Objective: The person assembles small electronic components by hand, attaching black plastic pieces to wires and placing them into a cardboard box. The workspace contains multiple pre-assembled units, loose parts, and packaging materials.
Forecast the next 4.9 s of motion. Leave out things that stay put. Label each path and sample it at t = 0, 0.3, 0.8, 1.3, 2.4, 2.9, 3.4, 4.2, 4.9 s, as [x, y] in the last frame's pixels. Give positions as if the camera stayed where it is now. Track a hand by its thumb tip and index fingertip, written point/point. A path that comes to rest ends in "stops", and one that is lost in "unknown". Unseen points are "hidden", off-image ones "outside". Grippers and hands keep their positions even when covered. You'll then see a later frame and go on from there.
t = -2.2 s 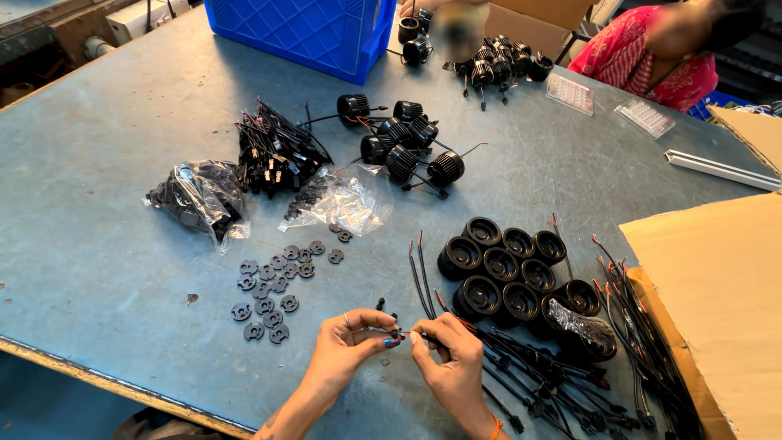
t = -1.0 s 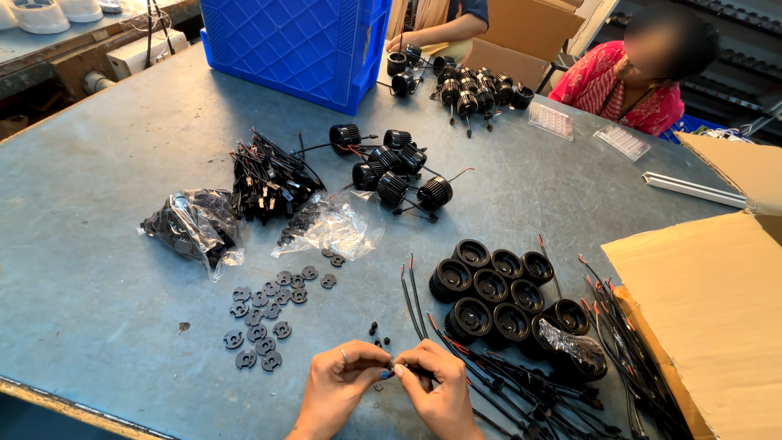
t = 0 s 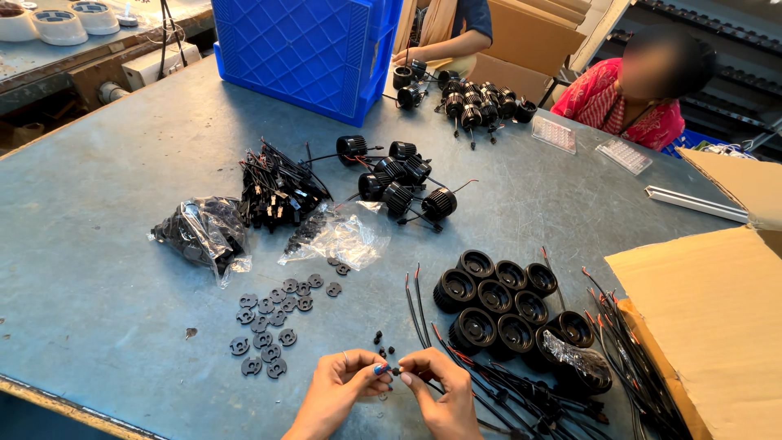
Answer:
black cable with red wire tips: [430, 384] [428, 385] [423, 390] [412, 393] [404, 386] [395, 390] [398, 380] [391, 374] [550, 365]
left hand: [377, 366]/[384, 367] [379, 369]/[386, 369] [382, 366]/[386, 371] [372, 353]/[375, 359] [368, 360]/[370, 357] [359, 349]/[360, 351] [337, 325]/[338, 327] [330, 323]/[333, 327] [345, 332]/[345, 334]
right hand: [405, 376]/[405, 365] [398, 384]/[400, 363] [394, 381]/[397, 373] [395, 382]/[406, 386] [394, 388]/[393, 373] [390, 392]/[399, 386] [396, 388]/[406, 378] [387, 382]/[387, 358] [558, 375]/[559, 358]

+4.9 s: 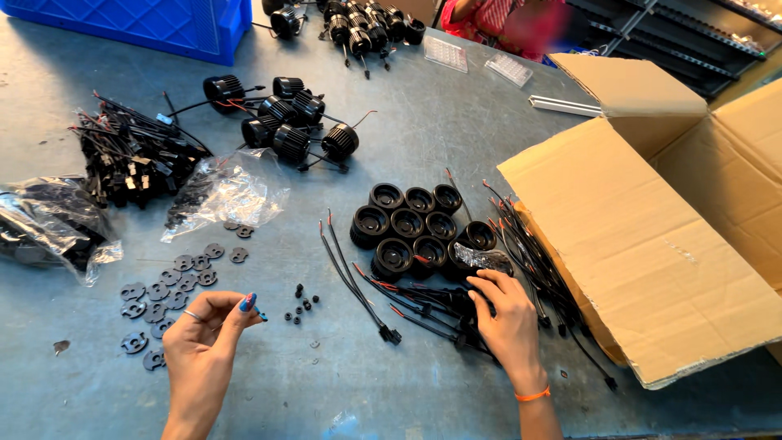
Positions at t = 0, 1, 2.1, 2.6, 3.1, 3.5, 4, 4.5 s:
black cable with red wire tips: [353, 280] [336, 277] [314, 329] [327, 356] [321, 359] [327, 357] [325, 366] [321, 368]
black notched plastic disc: hidden hidden hidden hidden hidden hidden [248, 328] [281, 347]
left hand: [247, 302]/[249, 304] [144, 325]/[150, 307] [239, 336]/[258, 321] [269, 344]/[276, 335] [273, 355]/[272, 348] [275, 349]/[281, 346] [254, 339]/[252, 310] [282, 355]/[289, 330]
right hand: [469, 291]/[468, 275] [359, 288]/[351, 268] [314, 318]/[309, 315] [293, 356]/[291, 342] [298, 349]/[292, 342] [299, 352]/[297, 343] [304, 342]/[304, 335] [299, 349]/[298, 342]

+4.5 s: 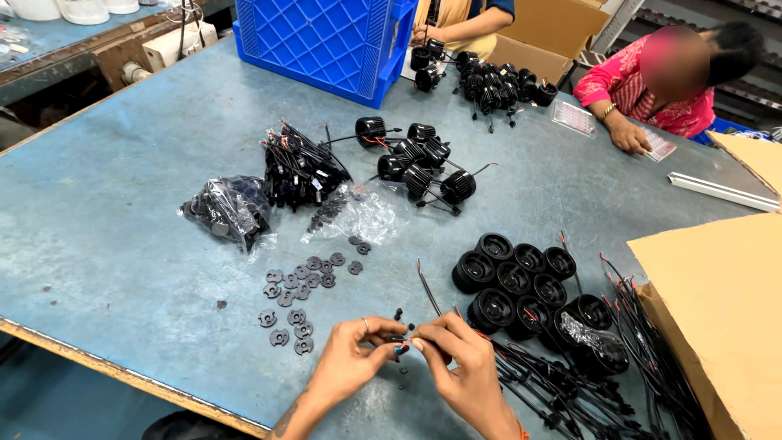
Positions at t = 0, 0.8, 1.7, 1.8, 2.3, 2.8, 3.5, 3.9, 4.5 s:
black notched plastic disc: [393, 339] [390, 321] [411, 331] [410, 331] [403, 331] [408, 339] stops
left hand: [392, 346]/[400, 327] [391, 326]/[400, 306] [413, 342]/[410, 319] [411, 341]/[408, 319] [410, 342]/[399, 321] [408, 346]/[406, 324] [407, 349]/[410, 319] stops
right hand: [416, 341]/[417, 335] [417, 338]/[422, 328] [428, 333]/[430, 327] [425, 334]/[429, 328] [417, 337]/[417, 329] [415, 341]/[416, 333] stops

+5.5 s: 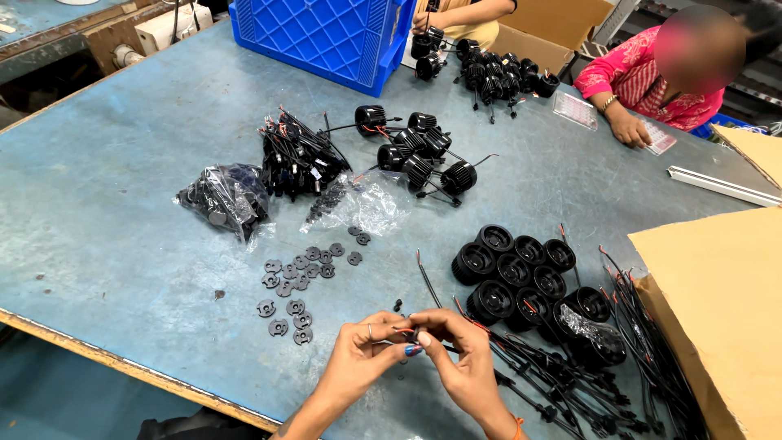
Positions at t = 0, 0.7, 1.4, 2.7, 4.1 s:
black notched plastic disc: [419, 336] [500, 379] hidden hidden [500, 380]
left hand: [407, 349]/[416, 330] [392, 334]/[398, 323] [394, 339]/[399, 323] [398, 350]/[405, 336] [382, 322]/[390, 324]
right hand: [420, 336]/[415, 322] [419, 338]/[420, 337] [419, 340]/[418, 335] [421, 348]/[417, 343] [414, 346]/[420, 328]

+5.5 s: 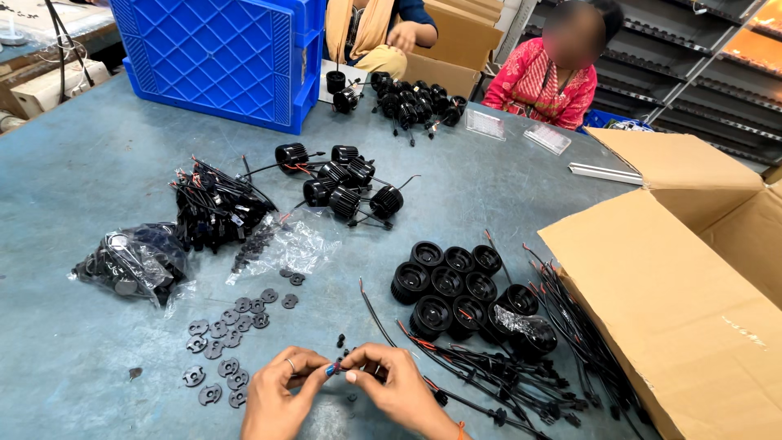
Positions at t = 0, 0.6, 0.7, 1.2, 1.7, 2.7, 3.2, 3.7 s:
small black rubber grommet: hidden hidden hidden hidden hidden [330, 368] [347, 366] [358, 369]
left hand: [323, 369]/[325, 361] [331, 372]/[334, 360] [328, 372]/[334, 360] [332, 377]/[335, 386] [335, 374]/[339, 381] [319, 368]/[328, 358] [336, 367]/[346, 359] [344, 372]/[352, 362]
right hand: [348, 376]/[347, 370] [351, 373]/[349, 366] [350, 373]/[348, 365] [351, 380]/[346, 372] [351, 384]/[349, 379] [367, 365]/[367, 359] [369, 364]/[369, 360] [368, 370]/[368, 365]

